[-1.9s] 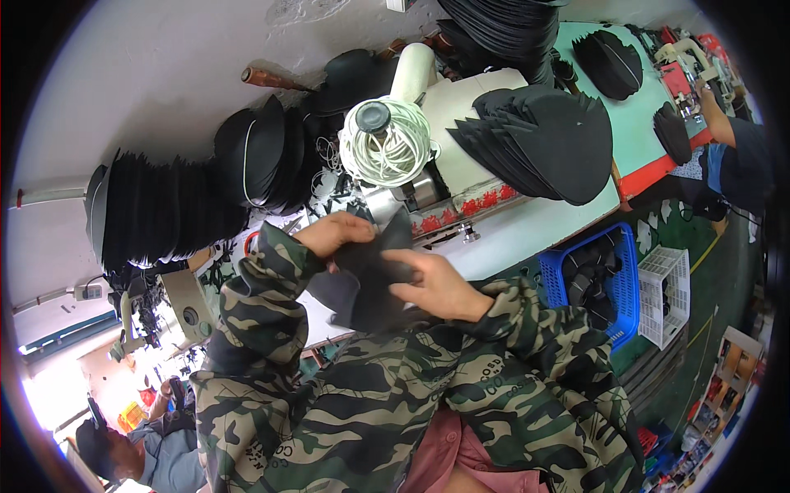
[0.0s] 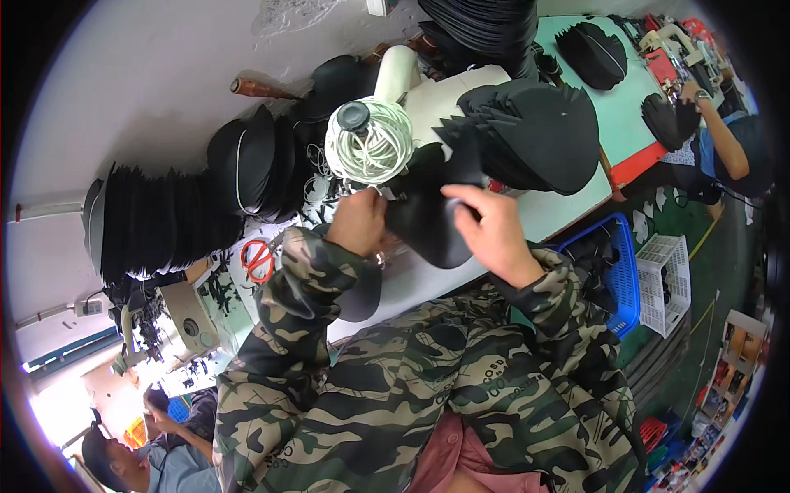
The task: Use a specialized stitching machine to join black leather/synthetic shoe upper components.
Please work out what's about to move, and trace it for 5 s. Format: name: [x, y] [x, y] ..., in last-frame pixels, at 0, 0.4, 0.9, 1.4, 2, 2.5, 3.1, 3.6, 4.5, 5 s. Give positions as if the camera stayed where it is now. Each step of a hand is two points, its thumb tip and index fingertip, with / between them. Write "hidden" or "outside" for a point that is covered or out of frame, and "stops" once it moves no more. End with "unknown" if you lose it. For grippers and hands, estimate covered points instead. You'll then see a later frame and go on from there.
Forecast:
black leather shoe upper piece: [434, 203] [597, 78] [557, 139] [557, 139] [557, 139] [557, 139] hidden hidden hidden hidden
black leather shoe upper piece: [360, 296] [360, 296] [361, 287] [369, 269] [434, 245] [452, 190] [559, 140] stops
black leather shoe upper piece: hidden hidden hidden hidden [361, 301] [361, 301] [360, 283] [387, 284] [372, 264] [457, 218]
left hand: [387, 198]/[384, 208] [333, 251]/[334, 241] [338, 270]/[339, 266] [364, 227]/[362, 240] [399, 223]/[405, 222] [385, 200]/[384, 216] [337, 264]/[339, 260] [372, 251]/[372, 261] [371, 218]/[375, 223] [389, 222]/[393, 236]
right hand: [470, 208]/[459, 189] [616, 169]/[603, 144] [473, 267]/[462, 252] [386, 279]/[375, 249] [466, 233]/[456, 222] [481, 190]/[475, 167] [462, 250]/[452, 237] [415, 284]/[399, 262] [410, 258]/[400, 242] [490, 208]/[485, 185]

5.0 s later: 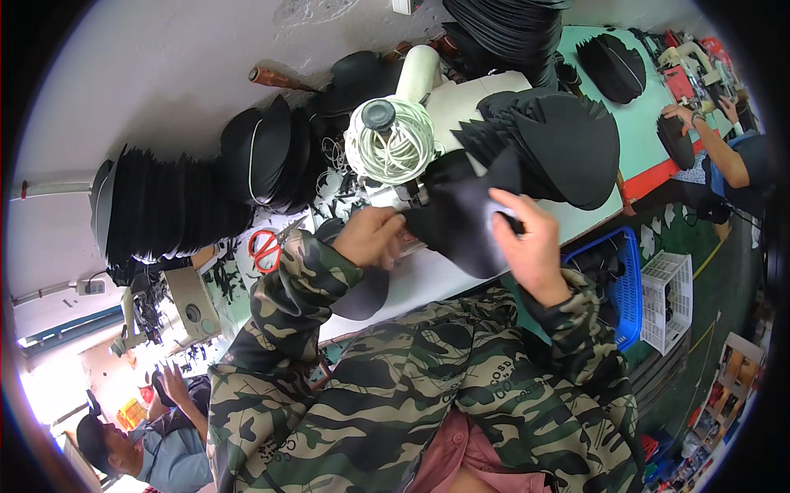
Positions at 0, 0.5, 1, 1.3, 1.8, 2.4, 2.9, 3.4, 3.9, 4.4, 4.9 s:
black leather shoe upper piece: [467, 219] [572, 133] [573, 148] [573, 148] [573, 148] [573, 148] [573, 148] [573, 148] [573, 148] hidden hidden
black leather shoe upper piece: [363, 293] [363, 293] [364, 280] [387, 287] [376, 286] [380, 275] [403, 248] [458, 221] [664, 155] [572, 158] [572, 158]
black leather shoe upper piece: hidden hidden hidden hidden hidden hidden [364, 297] [364, 297] [364, 297] [357, 283] [399, 297]
left hand: [399, 219]/[402, 234] [353, 214]/[349, 209] [342, 275]/[339, 265] [381, 288]/[376, 280] [357, 278]/[344, 271] [381, 232]/[378, 246] [402, 209]/[397, 226] [401, 216]/[402, 228] [347, 237]/[341, 236] [346, 269]/[348, 257] [390, 287]/[391, 286]
right hand: [500, 212]/[497, 189] [610, 153]/[629, 106] [456, 276]/[444, 256] [441, 296]/[422, 288] [427, 289]/[417, 274] [407, 278]/[393, 254] [422, 248]/[411, 228] [493, 215]/[490, 194] [669, 186]/[696, 148] [473, 250]/[468, 228] [445, 299]/[429, 287]

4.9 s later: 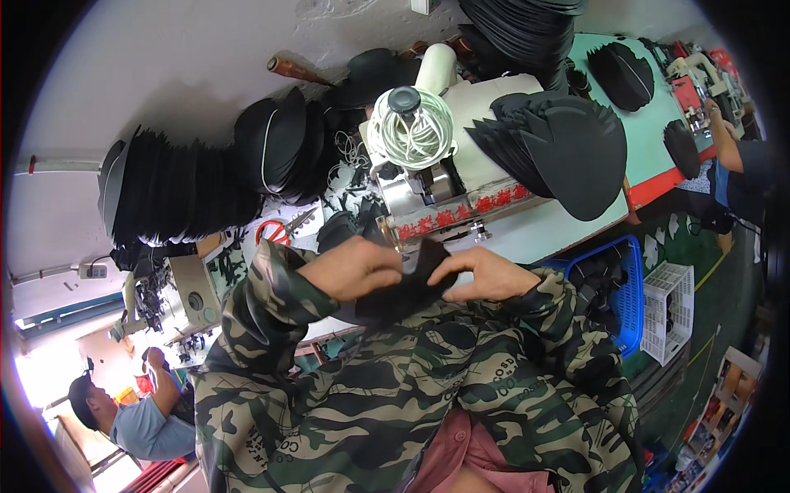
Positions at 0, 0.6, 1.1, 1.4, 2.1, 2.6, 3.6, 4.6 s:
black leather shoe upper piece: [407, 286] [373, 245] [482, 217] [455, 199] [577, 155] [577, 155] [577, 155] hidden
black leather shoe upper piece: hidden [369, 298] [369, 298] [369, 298] [366, 277] [426, 271] [462, 220] [575, 151]
left hand: [396, 280]/[396, 279] [389, 193]/[378, 209] [412, 221]/[416, 232] [406, 195]/[403, 213] [348, 288]/[337, 265] [404, 257]/[401, 258] [408, 217]/[415, 219] [356, 280]/[347, 276]
right hand: [450, 294]/[434, 281] [405, 257]/[396, 225] [514, 215]/[510, 197] [485, 190]/[485, 164] [516, 216]/[516, 186] [452, 274]/[437, 255] [503, 225]/[494, 208] [476, 249]/[463, 236]

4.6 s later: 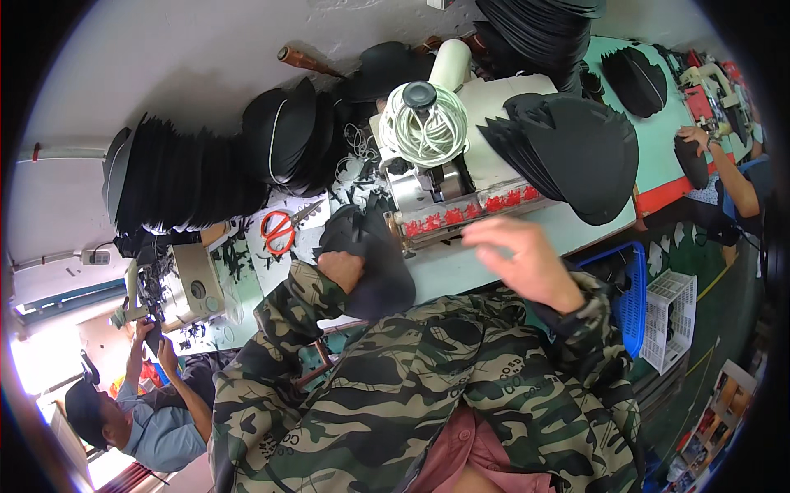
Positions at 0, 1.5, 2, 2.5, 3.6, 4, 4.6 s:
black leather shoe upper piece: [378, 274] [474, 212] [533, 189] [596, 154] stops
black leather shoe upper piece: hidden [376, 274] [376, 274] [378, 259] [464, 301] [451, 269] [373, 245]
left hand: [363, 274]/[354, 270] [416, 207]/[419, 218] [395, 187]/[393, 192] [361, 236]/[357, 232] [458, 308]/[456, 296] [421, 231]/[426, 222] [382, 199]/[378, 209]
right hand: [488, 250]/[476, 237] [508, 209]/[507, 188] [588, 194]/[598, 160] [452, 259]/[442, 228] [476, 303]/[474, 286] [479, 246]/[468, 219] [401, 252]/[390, 226]

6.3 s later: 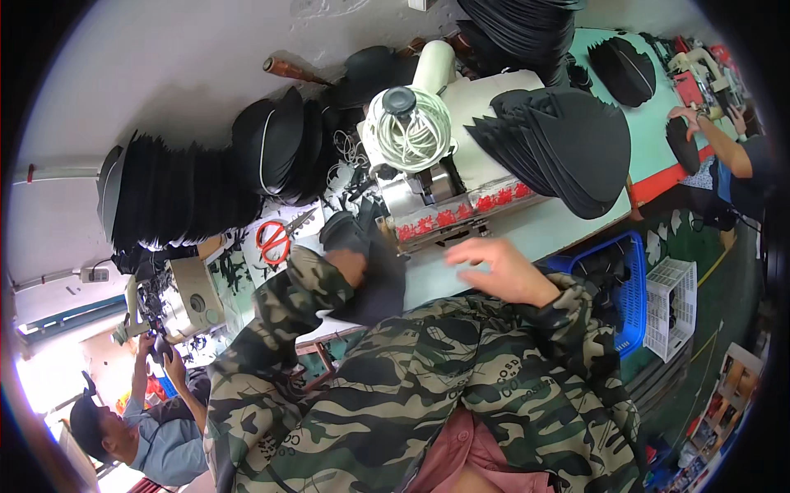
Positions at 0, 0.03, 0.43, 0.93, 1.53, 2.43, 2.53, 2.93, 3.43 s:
black leather shoe upper piece: [377, 281] [382, 282] [394, 266] [413, 241] [456, 205] [512, 187] [580, 139] [590, 140] [594, 147]
left hand: [362, 270]/[363, 262] [369, 277]/[370, 268] [393, 221]/[393, 234] [416, 199]/[416, 211] [411, 193]/[413, 204] [396, 194]/[394, 200] [366, 214]/[359, 201] [359, 249]/[359, 240] [385, 289]/[384, 280]
right hand: [465, 271]/[453, 254] [466, 280]/[452, 263] [414, 267]/[403, 241] [441, 238]/[431, 216] [488, 205]/[491, 178] [558, 193]/[565, 166] [635, 185]/[652, 154] [564, 201]/[567, 185] [471, 306]/[454, 288]

